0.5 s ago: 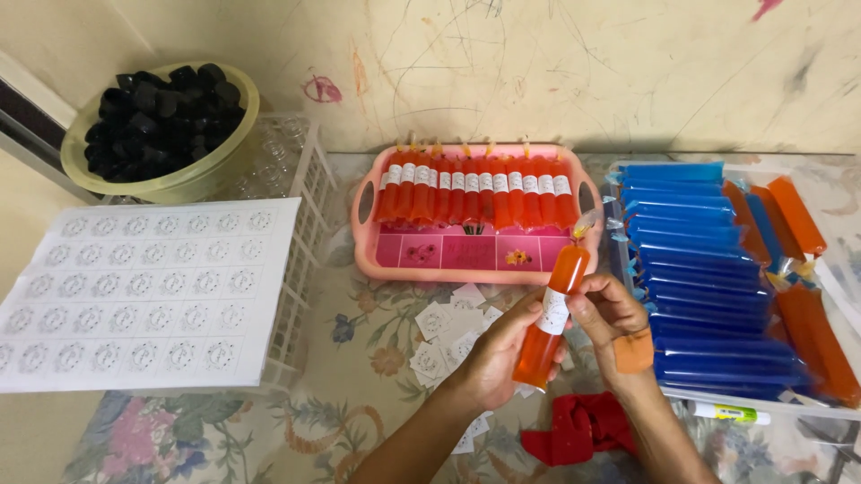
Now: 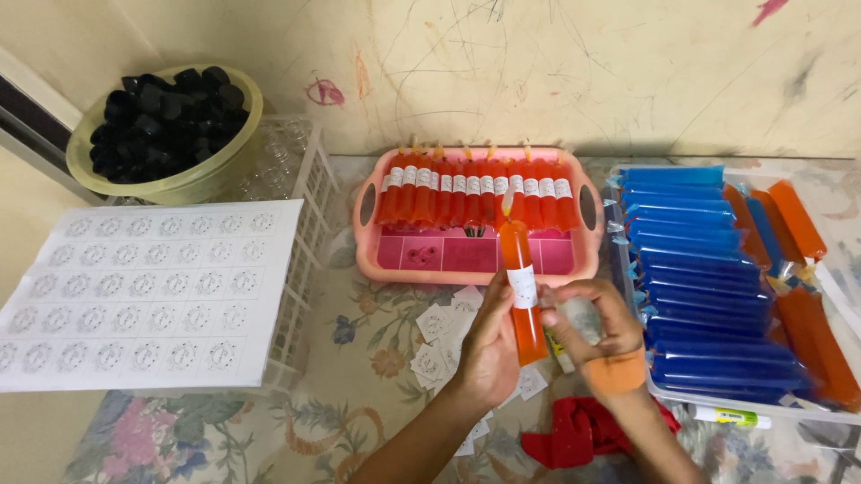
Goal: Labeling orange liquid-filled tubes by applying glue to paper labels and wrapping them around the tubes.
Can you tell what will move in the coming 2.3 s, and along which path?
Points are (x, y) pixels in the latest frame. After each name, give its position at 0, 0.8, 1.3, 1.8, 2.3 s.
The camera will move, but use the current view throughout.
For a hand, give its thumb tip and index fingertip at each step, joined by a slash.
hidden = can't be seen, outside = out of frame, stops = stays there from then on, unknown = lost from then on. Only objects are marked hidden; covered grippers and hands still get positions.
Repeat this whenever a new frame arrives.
orange liquid tube with white label: (522, 289) (529, 294) (504, 280) (501, 274) (506, 218)
left hand: (510, 288)/(534, 277) (516, 295)/(528, 268) (486, 275)/(497, 252) (481, 270)/(501, 249) (296, 277)/(297, 226)
right hand: (545, 314)/(558, 296) (532, 318)/(545, 293) (540, 324)/(525, 308) (531, 330)/(523, 314) (528, 265)/(525, 258)

